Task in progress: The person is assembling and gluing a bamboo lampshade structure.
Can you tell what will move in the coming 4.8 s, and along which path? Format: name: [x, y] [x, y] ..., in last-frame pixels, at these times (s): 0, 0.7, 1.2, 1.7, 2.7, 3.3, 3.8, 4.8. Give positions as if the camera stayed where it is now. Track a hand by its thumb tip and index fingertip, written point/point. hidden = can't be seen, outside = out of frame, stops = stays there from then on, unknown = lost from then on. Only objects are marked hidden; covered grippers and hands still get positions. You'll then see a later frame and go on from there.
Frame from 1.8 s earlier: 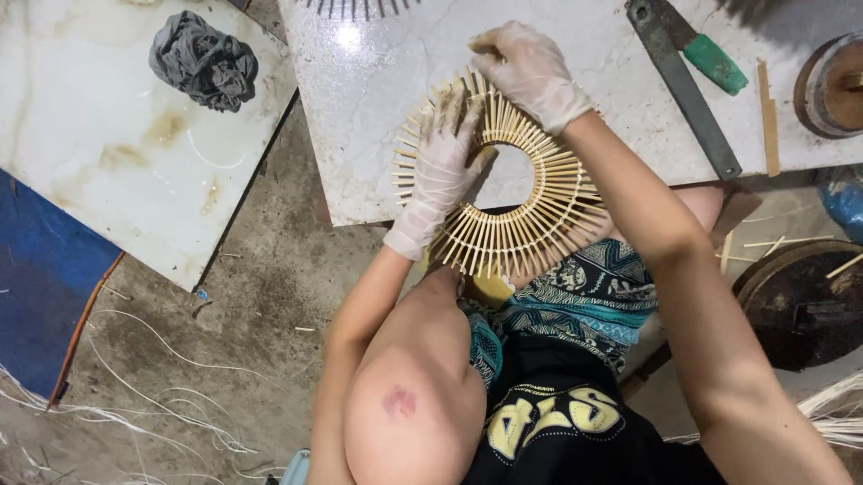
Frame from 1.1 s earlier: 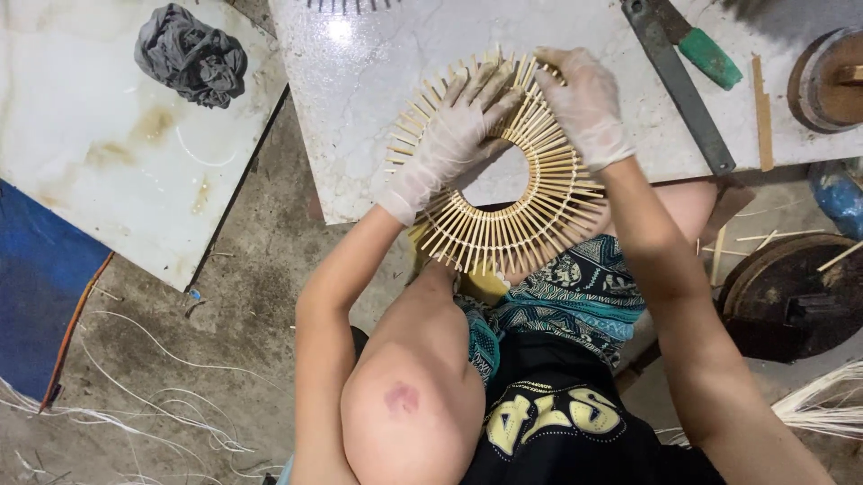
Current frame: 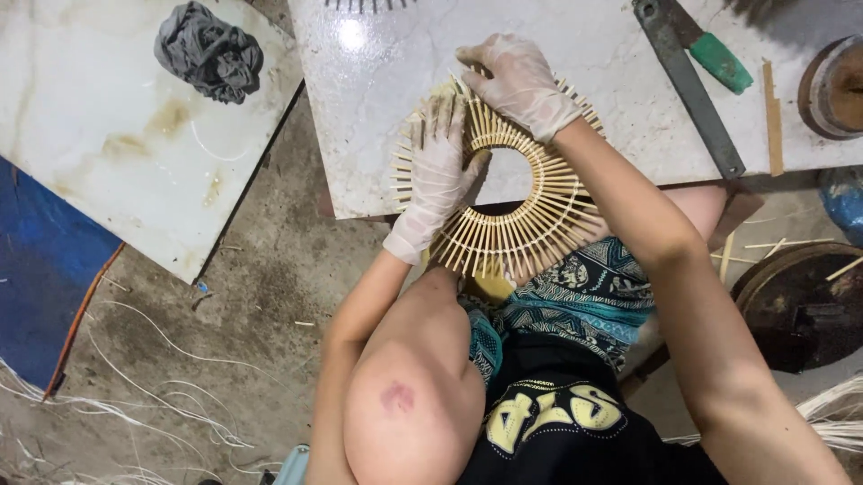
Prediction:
left hand: [486, 155]/[461, 98] [484, 148]/[458, 97] [502, 148]/[498, 87] [504, 150]/[504, 96] [495, 144]/[480, 95] [488, 145]/[461, 94] [486, 148]/[464, 99] [497, 153]/[479, 80]
right hand: [466, 76]/[462, 62] [456, 81]/[447, 75] [527, 68]/[530, 47] [520, 64]/[517, 58] [472, 74]/[467, 65] [460, 77]/[452, 70] [483, 65]/[478, 61] [549, 48]/[547, 32]

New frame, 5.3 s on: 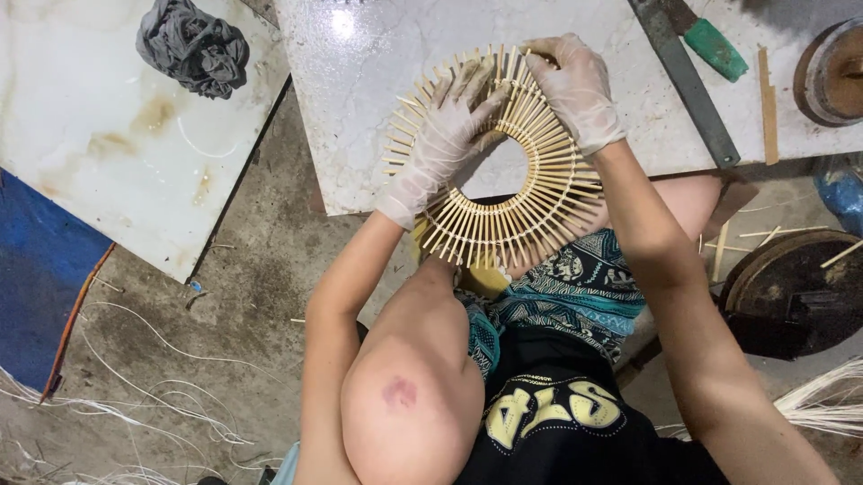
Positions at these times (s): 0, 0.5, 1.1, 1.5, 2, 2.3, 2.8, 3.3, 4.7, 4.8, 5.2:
left hand: [498, 137]/[505, 86] [481, 142]/[468, 88] [479, 138]/[468, 83] [486, 139]/[477, 82] [491, 138]/[483, 77] [494, 138]/[481, 72] [497, 139]/[486, 74] [500, 142]/[506, 78] [491, 137]/[479, 70] [491, 137]/[477, 70] [493, 143]/[465, 81]
right hand: [529, 60]/[528, 49] [476, 62]/[471, 47] [471, 56]/[463, 43] [483, 52]/[476, 41] [494, 51]/[488, 41] [505, 47]/[498, 32] [512, 53]/[505, 37] [522, 67]/[523, 46] [504, 51]/[496, 36] [501, 51]/[492, 38] [482, 63]/[471, 51]

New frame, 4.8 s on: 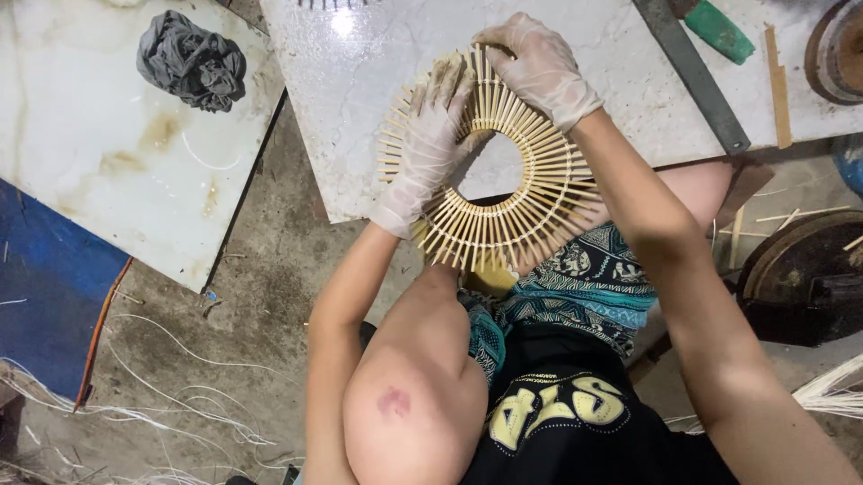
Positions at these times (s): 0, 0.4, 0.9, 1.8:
left hand: [486, 138]/[467, 72] [488, 144]/[454, 85] [492, 142]/[464, 77] [495, 139]/[481, 80]
right hand: [489, 52]/[479, 39] [471, 65]/[459, 53] [473, 64]/[469, 52] [503, 52]/[496, 43]

